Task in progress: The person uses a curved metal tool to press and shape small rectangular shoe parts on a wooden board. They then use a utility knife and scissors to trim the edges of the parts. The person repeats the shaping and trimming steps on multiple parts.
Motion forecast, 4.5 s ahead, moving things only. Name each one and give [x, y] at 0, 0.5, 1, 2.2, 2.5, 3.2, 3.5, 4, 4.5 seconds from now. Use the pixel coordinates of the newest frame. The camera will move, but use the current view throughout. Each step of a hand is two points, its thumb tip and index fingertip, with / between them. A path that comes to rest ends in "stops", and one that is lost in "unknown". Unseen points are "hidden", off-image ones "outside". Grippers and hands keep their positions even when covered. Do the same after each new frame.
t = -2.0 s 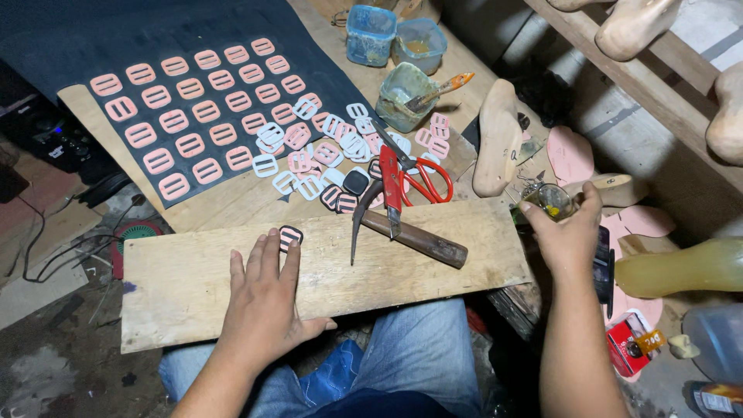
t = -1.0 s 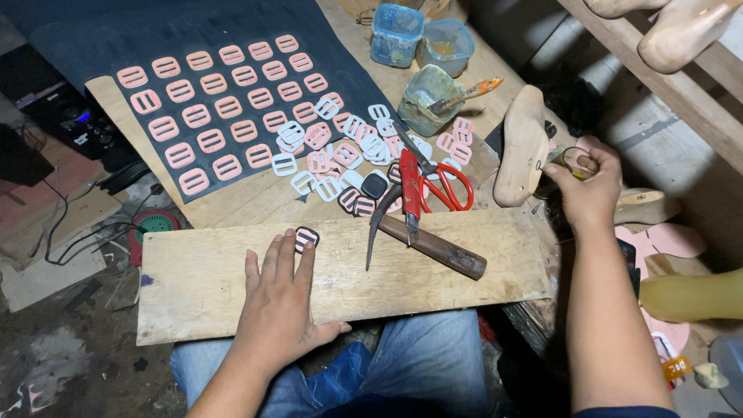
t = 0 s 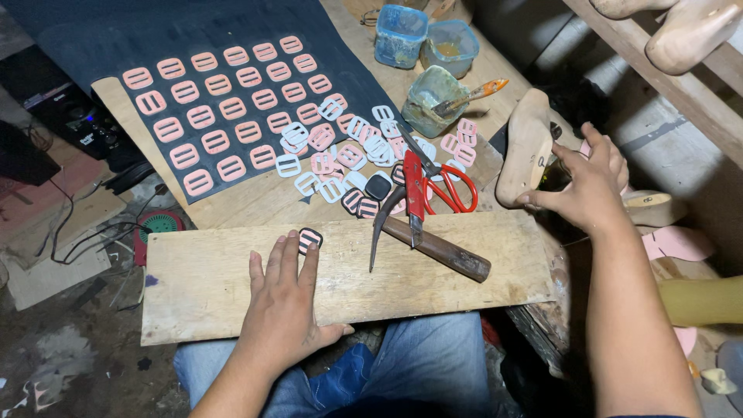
drinking glass: [558, 174] [558, 178] [558, 181] [588, 160] [592, 161] stops
wooden shoe last marked P: [526, 150] [513, 120] [513, 101] stops
long wooden board: [347, 275] [347, 275] [347, 275] [347, 275] [347, 275] [347, 275] [347, 275] [348, 271] [364, 262]
left hand: [348, 334]/[311, 240] [346, 335]/[312, 239] [344, 333]/[312, 241] [342, 332]/[309, 241] [343, 330]/[308, 239] [343, 330]/[307, 240] [344, 328]/[307, 238] [350, 320]/[311, 235] [370, 308]/[325, 231]
right hand: [524, 203]/[552, 150] [502, 133]/[522, 123] [538, 150]/[558, 131] [569, 157]/[615, 127] [582, 153]/[603, 135] [583, 153]/[612, 146] [492, 312]/[493, 228] [485, 306]/[477, 227] [433, 252]/[445, 208]

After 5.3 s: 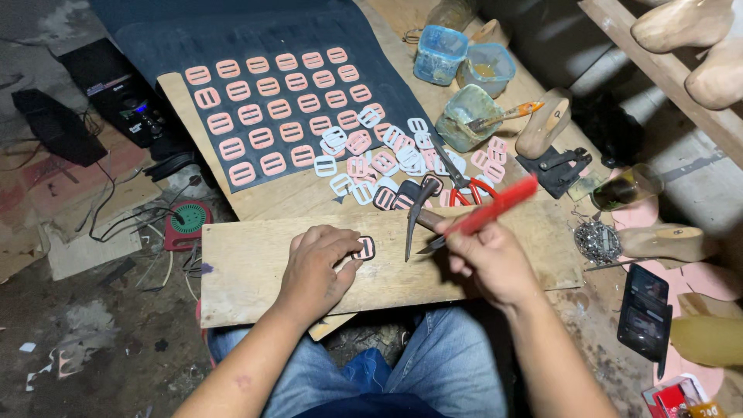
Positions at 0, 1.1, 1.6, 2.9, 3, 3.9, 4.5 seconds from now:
red utility knife: [485, 214] [480, 297] [486, 318] [474, 234] [460, 237] [447, 251] [451, 240]
pink buckle with black covering: [363, 247] [372, 246] [386, 247] [397, 233] stops
left hand: [357, 264]/[357, 249] [367, 265]/[366, 252] [379, 265]/[378, 253] [390, 249]/[390, 234] stops
right hand: [450, 238]/[443, 231] [466, 291]/[439, 301] [468, 312]/[443, 294] [436, 237]/[433, 227] [424, 237]/[426, 224] [413, 244]/[421, 233] [418, 243]/[418, 231]

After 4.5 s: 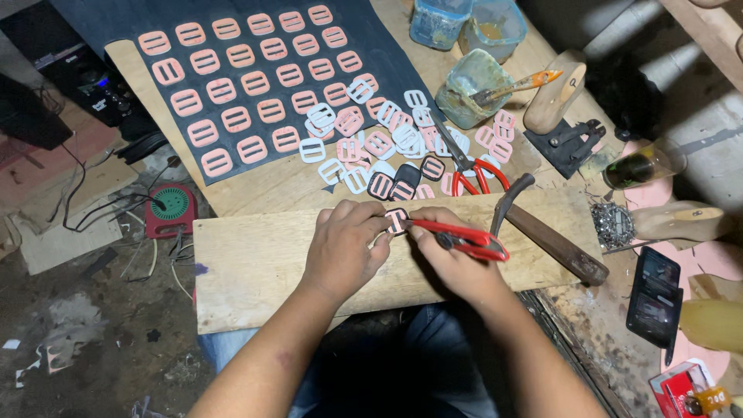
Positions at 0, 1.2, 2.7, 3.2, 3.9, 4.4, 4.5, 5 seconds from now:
red utility knife: [456, 237] [440, 259] [445, 278] [463, 258] [461, 243] [476, 252] [472, 254] [466, 260]
left hand: [386, 241]/[390, 225] [389, 240]/[389, 226] [392, 240]/[394, 217] [400, 244]/[399, 229] [401, 242]/[397, 229] [405, 251]/[399, 232] stops
right hand: [416, 231]/[416, 217] [402, 234]/[406, 218] [412, 250]/[416, 233] [426, 238]/[429, 221] [422, 228]/[425, 219] [440, 234]/[439, 218] [437, 235]/[436, 219] [425, 240]/[428, 223]

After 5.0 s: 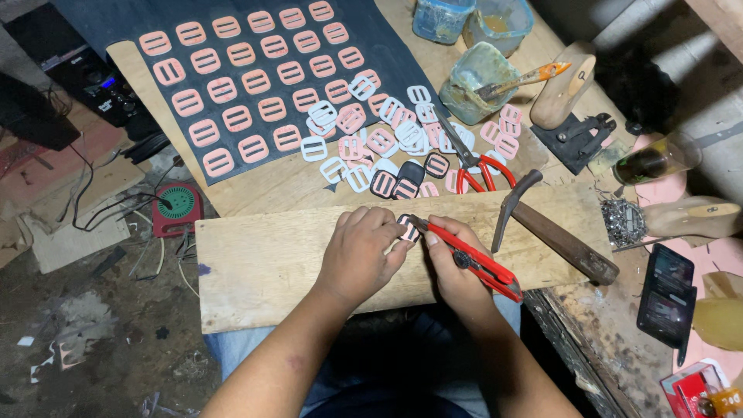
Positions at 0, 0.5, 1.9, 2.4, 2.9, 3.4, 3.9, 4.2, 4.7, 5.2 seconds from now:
red utility knife: [471, 258] [459, 234] [456, 233] [478, 254] [473, 255] [461, 231] [457, 240] [463, 238] stops
red-handled scissors: [470, 161] [470, 161] [470, 161] [470, 161] [470, 161] [470, 161] [470, 161] [466, 157] [449, 136] [462, 136]
pink buckle with black covering: [409, 228] [404, 224] [403, 220] [406, 228] [407, 227] [403, 226] [401, 222] [393, 212] [382, 216] [388, 216]
left hand: [405, 247]/[404, 233] [404, 244]/[401, 232] [402, 240]/[402, 229] [409, 250]/[401, 231] [407, 245]/[402, 231] [404, 245]/[401, 233] [410, 242]/[396, 224] [389, 227]/[394, 202] [388, 223]/[382, 208] [389, 229]/[390, 211]
right hand: [430, 238]/[433, 221] [421, 227]/[422, 216] [420, 224]/[422, 212] [437, 234]/[438, 217] [431, 236]/[433, 219] [418, 222]/[421, 211] [463, 207]/[439, 184] [471, 192]/[457, 171] [449, 145]/[454, 136] [450, 137]/[465, 124]

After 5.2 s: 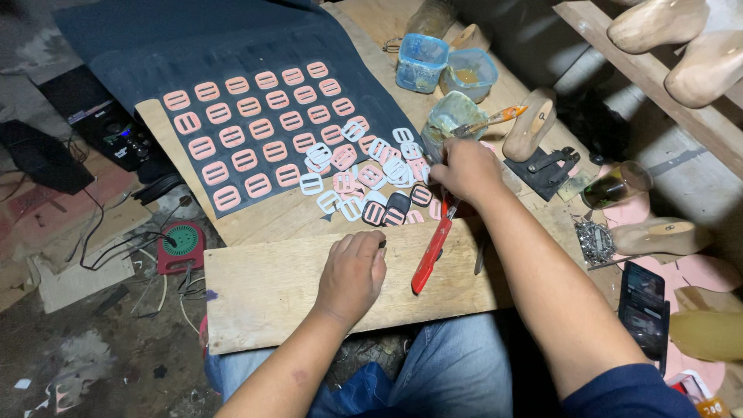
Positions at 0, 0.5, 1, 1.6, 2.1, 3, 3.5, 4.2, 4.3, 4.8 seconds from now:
red-handled scissors: [446, 171] [436, 157] [415, 279] [414, 290] [397, 307] [400, 325] stops
pink buckle with black covering: [381, 244] [365, 241] [343, 240] [345, 253] [344, 252] [348, 261] [349, 262] [344, 248] [349, 250] [352, 257]
left hand: [382, 255]/[382, 239] [372, 243]/[364, 237] [341, 240]/[333, 226] [337, 254]/[332, 247] [333, 249]/[332, 240] [335, 255]/[341, 246] [336, 256]/[343, 248] [341, 260]/[342, 241] [344, 263]/[344, 243] [334, 250]/[346, 251]
right hand: [436, 172]/[449, 160] [440, 132]/[439, 128] [402, 281]/[405, 268] [402, 301]/[412, 282] [400, 340]/[395, 321] [409, 337]/[394, 341] [403, 342]/[397, 343] [415, 341]/[392, 345] [415, 341]/[390, 348] [431, 326]/[393, 352]

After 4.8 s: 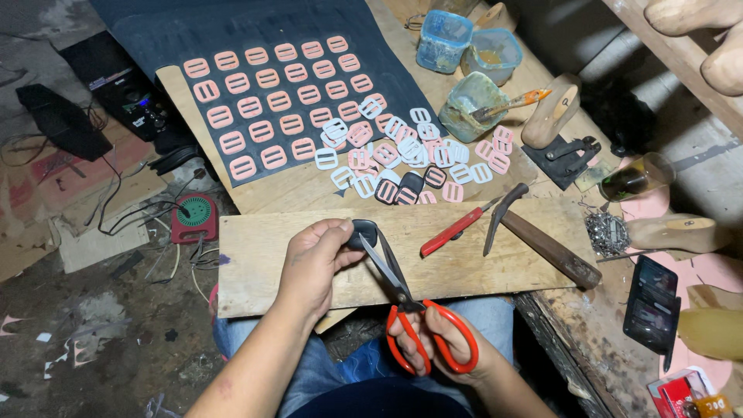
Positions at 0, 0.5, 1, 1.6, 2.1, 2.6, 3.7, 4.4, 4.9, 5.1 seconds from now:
red-handled scissors: [407, 302] [406, 304] [402, 298] [402, 302] [401, 301] [402, 296] [390, 297] [399, 297] stops
left hand: [345, 226]/[357, 228] [347, 226]/[360, 238] [347, 226]/[361, 239] [352, 242]/[353, 224] [342, 227]/[350, 231] [342, 221]/[351, 228] [343, 228]/[354, 237] stops
right hand: [436, 306]/[397, 329] [407, 322]/[397, 323] [403, 322]/[403, 323] [408, 317]/[395, 320] [417, 307]/[395, 328] [414, 305]/[399, 322] [391, 313]/[385, 322] [405, 310]/[397, 320] stops

